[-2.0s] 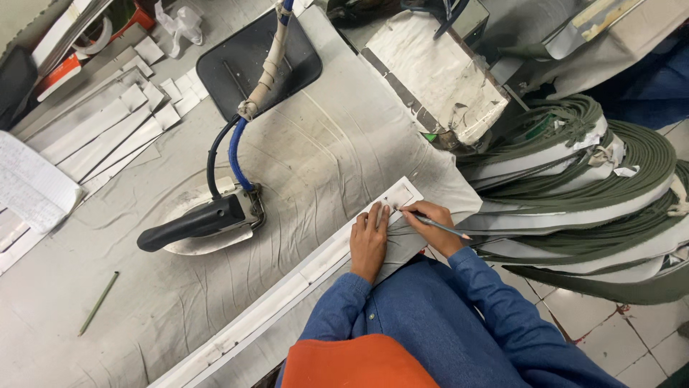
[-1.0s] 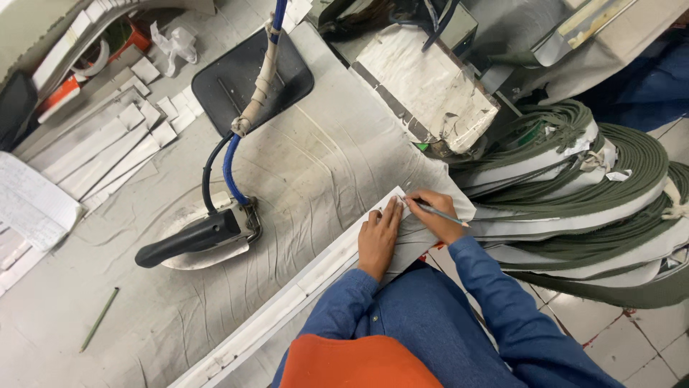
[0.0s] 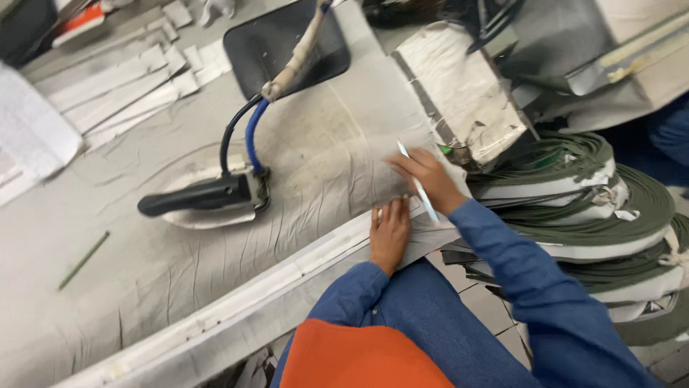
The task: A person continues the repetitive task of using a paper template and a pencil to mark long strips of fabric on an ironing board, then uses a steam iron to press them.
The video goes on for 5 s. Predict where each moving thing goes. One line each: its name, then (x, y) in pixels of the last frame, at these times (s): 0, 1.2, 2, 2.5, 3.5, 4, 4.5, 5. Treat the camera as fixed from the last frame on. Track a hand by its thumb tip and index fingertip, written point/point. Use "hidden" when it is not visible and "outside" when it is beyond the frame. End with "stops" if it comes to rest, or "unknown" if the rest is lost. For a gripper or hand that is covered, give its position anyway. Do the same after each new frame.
blue pencil: (418, 181) (449, 169) (390, 215) (340, 244) (153, 353) outside outside outside
steam iron with black handle: (207, 198) (439, 169) (396, 196) (355, 216) (211, 296) (144, 336) (74, 369) (65, 373)
left hand: (400, 222)/(406, 208) (401, 220)/(406, 207) (340, 258)/(338, 240) (302, 280)/(300, 264) (159, 362)/(157, 348) outside outside outside
right hand: (392, 179)/(385, 172) (420, 193)/(429, 170) (371, 240)/(373, 210) (322, 268)/(329, 241) (137, 378)/(153, 346) outside outside outside

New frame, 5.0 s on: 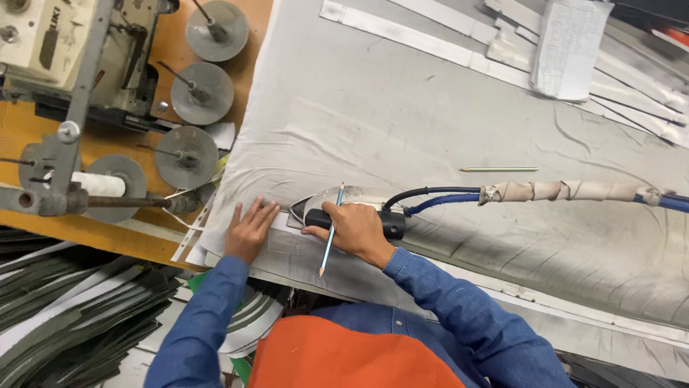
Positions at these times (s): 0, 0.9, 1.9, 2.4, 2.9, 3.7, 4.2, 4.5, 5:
blue pencil: (332, 230) hidden hidden (328, 255) (366, 259) (565, 326) (614, 344) (634, 349) outside
steam iron with black handle: (349, 214) (393, 238) outside stops
left hand: (268, 223)/(280, 211) (288, 264)/(300, 255) (358, 251)/(371, 248) (299, 223)/(302, 222) (335, 243)/(343, 245) (494, 297)/(508, 292) (551, 312)/(568, 306) (569, 316)/(586, 311) (671, 344)/outside
right hand: (308, 238)/(330, 224) (358, 256)/(383, 254) (579, 237)/(585, 229) (323, 259)/(323, 251) (363, 271)/(360, 259) (555, 330)/(550, 320) (615, 347)/(606, 331) (635, 353)/(625, 334) outside

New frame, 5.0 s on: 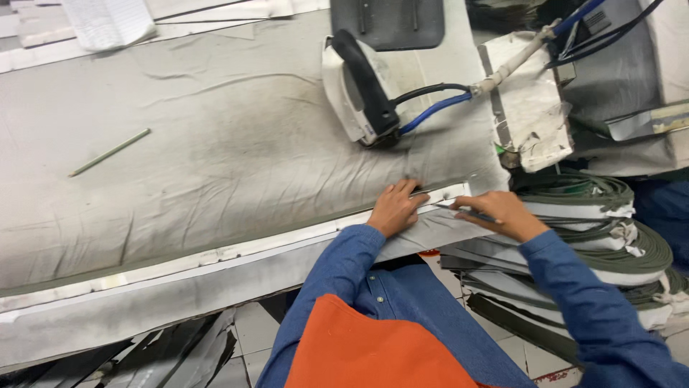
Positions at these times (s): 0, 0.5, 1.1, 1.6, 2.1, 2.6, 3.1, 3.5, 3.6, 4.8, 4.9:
blue pencil: (468, 213) (426, 213) (228, 165) stops
long paper template with smudged marks: (215, 255) (215, 255) (255, 263) (128, 317) (11, 190) outside outside outside outside outside outside
small handwritten notebook: (110, 23) (110, 23) (110, 23) (110, 23) (110, 23) outside (33, 100) (23, 109) (18, 105) (26, 113) (26, 113)
left hand: (412, 216)/(424, 204) (355, 230)/(357, 213) (242, 288)/(228, 266) outside outside (105, 37)/(91, 23) (21, 146)/(18, 132) (14, 155)/(10, 147) (6, 154)/outside (197, 257)/(188, 243) (197, 258)/(189, 244)
right hand: (459, 220)/(454, 213) (419, 219)/(410, 209) (273, 278)/(262, 260) (163, 376)/(124, 295) (94, 275)/(99, 251) outside/(254, 39) outside outside outside outside outside

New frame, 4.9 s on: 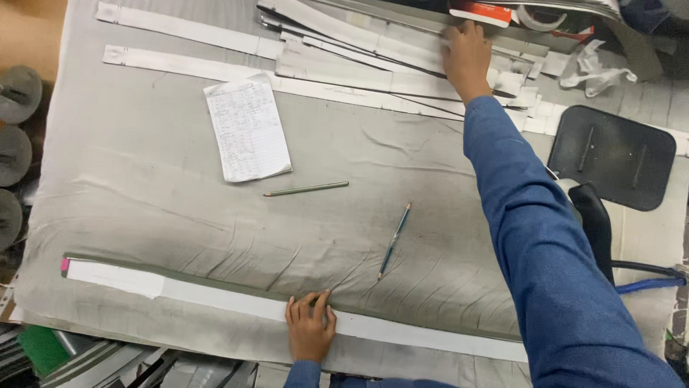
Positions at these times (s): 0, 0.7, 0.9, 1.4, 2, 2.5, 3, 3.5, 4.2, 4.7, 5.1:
long green fabric strip with white facing and pink tag: (339, 321) (339, 321) (339, 321) (339, 321) (339, 321) (271, 381) outside outside outside stops
folded white paper template: (452, 38) (441, 29) (437, 31) (422, 16) outside stops
left hand: (328, 313)/(328, 297) (329, 314)/(329, 298) (330, 312)/(329, 295) (327, 313)/(329, 298) (336, 357)/(339, 347) (226, 350)/(236, 347) outside outside outside outside outside
right hand: (450, 51)/(445, 33) (452, 38)/(454, 27) (446, 48)/(450, 30) (456, 35)/(448, 13) (366, 312)/(367, 304) outside/(285, 375) outside (38, 374)/(26, 383) outside outside outside

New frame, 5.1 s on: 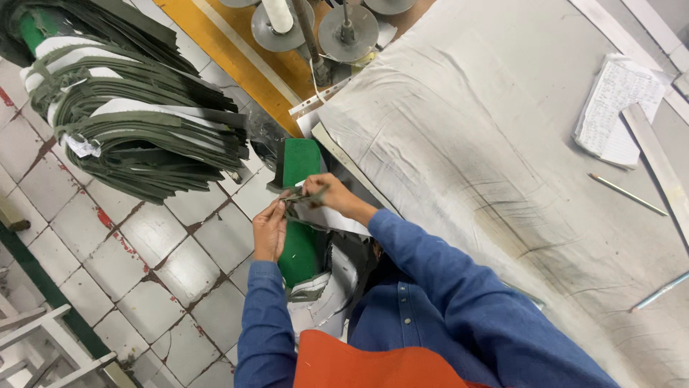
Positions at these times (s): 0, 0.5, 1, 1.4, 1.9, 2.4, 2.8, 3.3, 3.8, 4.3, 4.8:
long green fabric strip with white facing and pink tag: (328, 218) (328, 218) (328, 218) (328, 218) (299, 188) (313, 190) stops
bundle of white fabric strips: (323, 296) (323, 296) (323, 296) (323, 296) (296, 303) (301, 303) (300, 307) (303, 309) (315, 317) (315, 313) (315, 299)
narrow green fabric tie: hidden hidden hidden hidden (277, 309) (278, 309) (280, 313) (282, 307) (276, 331) (288, 311) (315, 238)
left hand: (287, 209)/(289, 204) (284, 212)/(287, 214) (294, 226)/(297, 230) (297, 239)/(295, 239) (281, 330)/(257, 325) (282, 339)/(263, 345) (294, 325)/(267, 341) (287, 341)/(283, 343) (291, 339)/(276, 333) (292, 341)/(295, 349) outside
right hand: (301, 195)/(297, 195) (298, 203)/(299, 207) (291, 208)/(297, 205) (295, 171)/(294, 175) (311, 206)/(301, 177) (394, 292)/(392, 292) (317, 329)/(296, 299) (321, 318)/(308, 297) (274, 329)/(268, 333) (298, 313)/(291, 305) (323, 275)/(324, 253)

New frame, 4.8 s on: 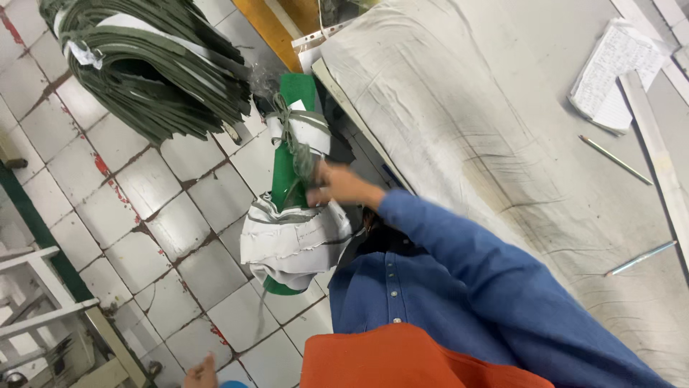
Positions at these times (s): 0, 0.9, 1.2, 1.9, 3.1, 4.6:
white fabric strip with frayed edges: hidden (531, 231) (603, 200) (536, 198) (527, 188) (517, 204)
small white label: hidden hidden hidden hidden (483, 217) (371, 216)
left hand: (208, 347)/(218, 360) (383, 158)/(379, 151) (453, 148)/(422, 132) (498, 184)/(508, 183) (479, 227)/(481, 231) (371, 224)/(371, 214)
right hand: (308, 204)/(312, 187) (615, 289)/(624, 276) (644, 265)/(649, 262) (539, 262)/(535, 240) (517, 252)/(522, 232) (505, 214)/(503, 200)

